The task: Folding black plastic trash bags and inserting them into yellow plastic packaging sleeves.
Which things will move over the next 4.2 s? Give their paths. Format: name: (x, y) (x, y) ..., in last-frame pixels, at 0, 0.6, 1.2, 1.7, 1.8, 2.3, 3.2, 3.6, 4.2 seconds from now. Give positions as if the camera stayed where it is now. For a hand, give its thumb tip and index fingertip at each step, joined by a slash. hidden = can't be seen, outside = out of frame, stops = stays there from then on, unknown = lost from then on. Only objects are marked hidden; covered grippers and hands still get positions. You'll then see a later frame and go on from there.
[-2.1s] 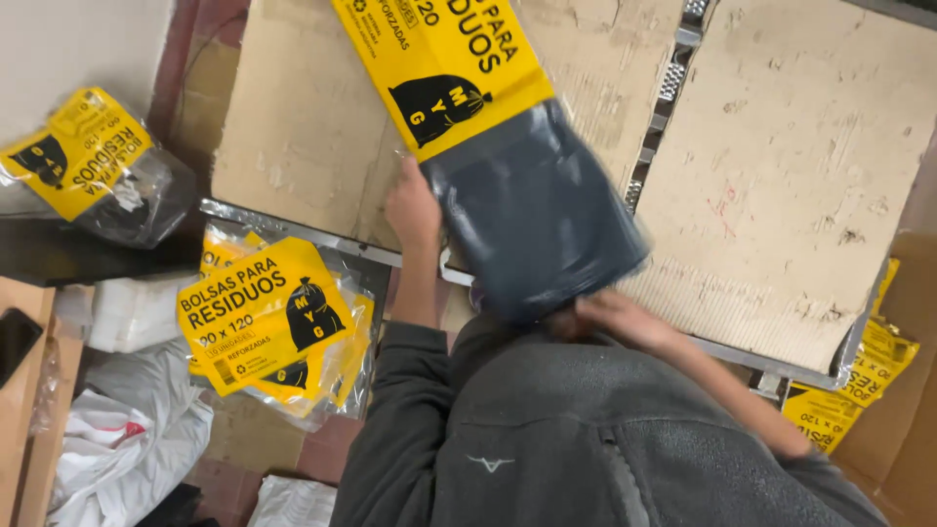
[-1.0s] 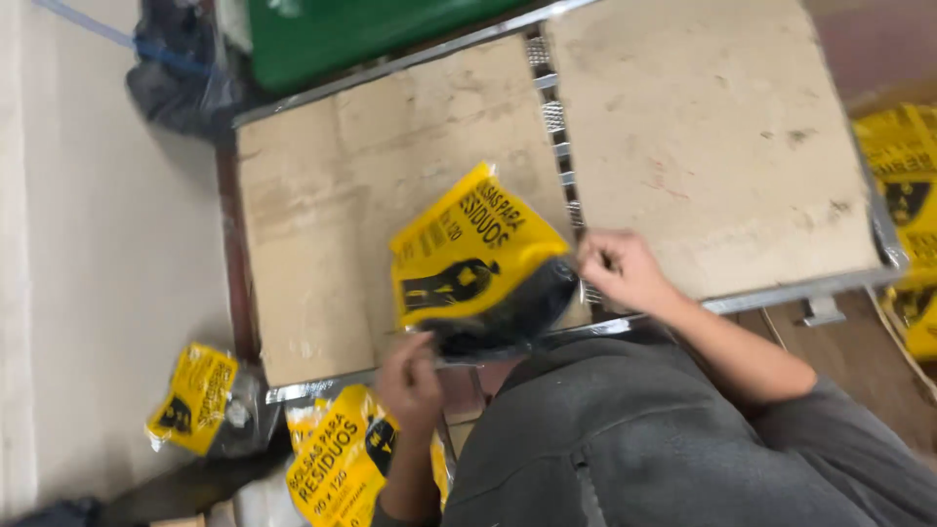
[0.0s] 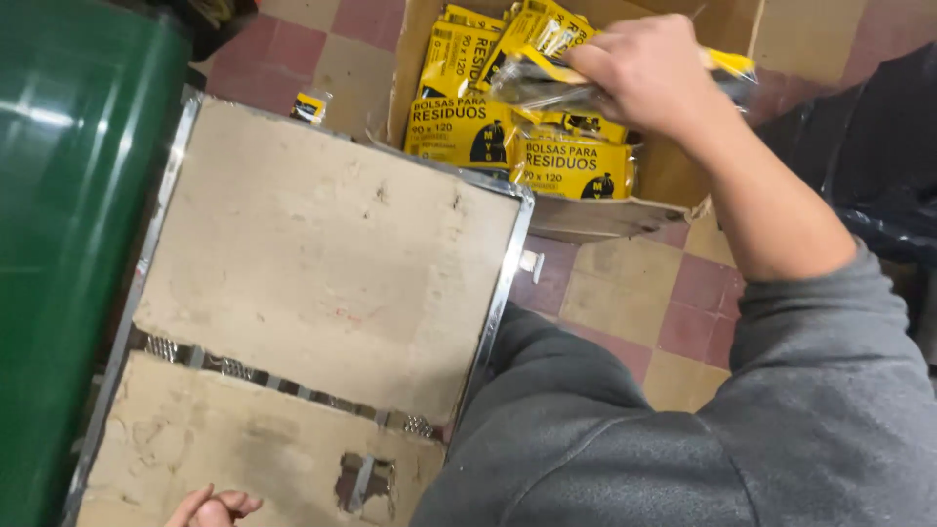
yellow packaging sleeve: (615, 85) (566, 164) (566, 164) (566, 164) (566, 164) (566, 164) hidden hidden hidden
black trash bag: hidden hidden hidden outside outside outside outside (233, 468) (321, 427)
left hand: (205, 485)/(230, 485) (257, 484)/(255, 478) (132, 453)/(151, 436) (88, 454)/(108, 419) (77, 480)/(89, 435) outside outside outside (410, 492)/(375, 492)
right hand: (592, 90)/(588, 71) (554, 178)/(550, 176) (327, 382)/(324, 379) (328, 387)/(339, 377) (332, 382)/(342, 371) (341, 319)/(319, 291) (293, 239)/(302, 241) (371, 242)/(384, 237) (430, 416)/(395, 414)

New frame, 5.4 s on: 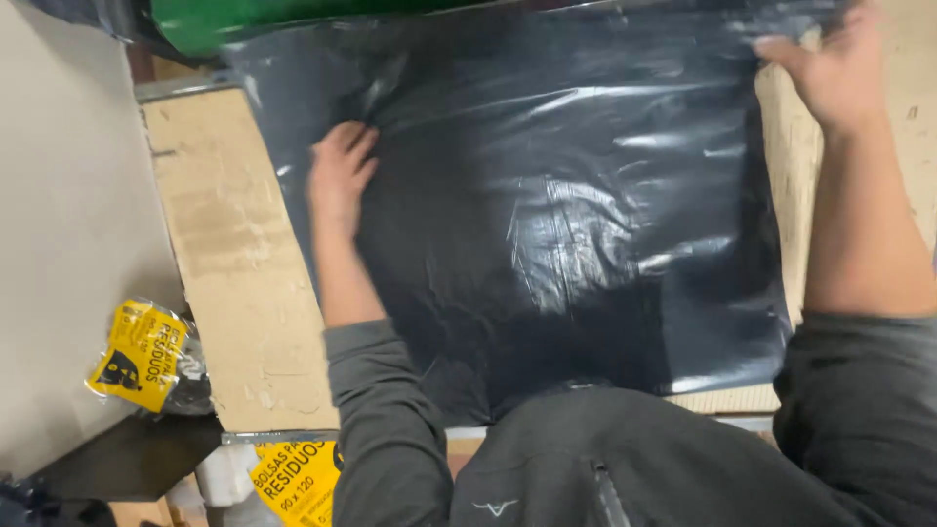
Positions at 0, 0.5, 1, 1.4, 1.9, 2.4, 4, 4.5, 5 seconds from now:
black trash bag: (542, 212) (554, 248) (561, 238) (567, 241) (564, 245) (568, 273) (683, 311) (716, 265) (745, 224)
yellow packaging sleeve: (300, 480) (300, 480) (300, 480) (300, 480) (300, 480) (300, 480) (300, 480) (275, 487) (242, 519)
left hand: (320, 143)/(355, 124) (276, 182)/(264, 165) (265, 243)/(248, 239) (383, 391)/(380, 374) (436, 318)/(379, 300) (433, 371)/(383, 332) (692, 339)/(673, 313) (352, 415)/(333, 422) (247, 436)/(248, 426)
right hand: (764, 46)/(776, 17) (822, 101)/(810, 87) (894, 150)/(904, 143) (788, 316)/(806, 307) (656, 284)/(709, 221) (646, 286)/(693, 224) (751, 293)/(759, 266) unknown

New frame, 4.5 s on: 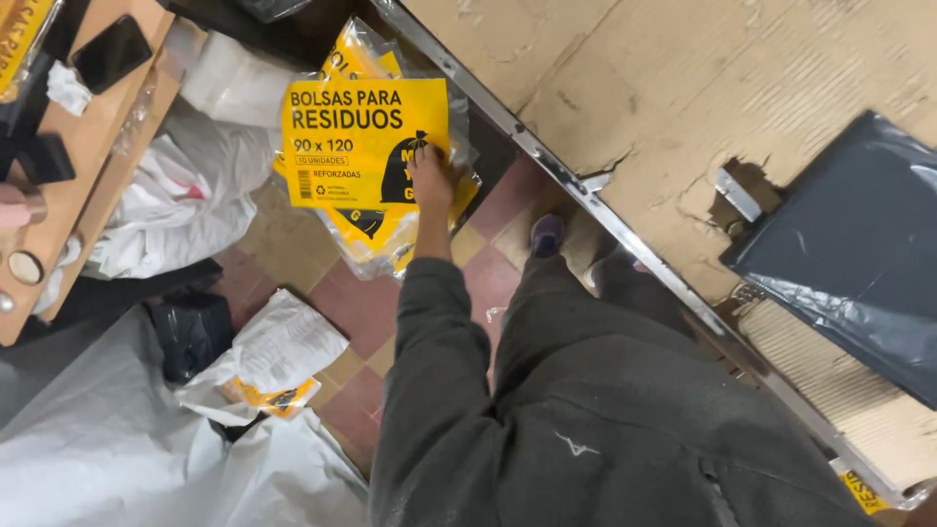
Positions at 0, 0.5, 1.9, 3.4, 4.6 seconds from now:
black trash bag: (888, 314) (900, 310) (715, 138) outside hidden
yellow packaging sleeve: (366, 142) (401, 116) outside outside outside
left hand: (460, 167)/(440, 153) (463, 57)/(468, 51) (599, 32)/(595, 12) unknown

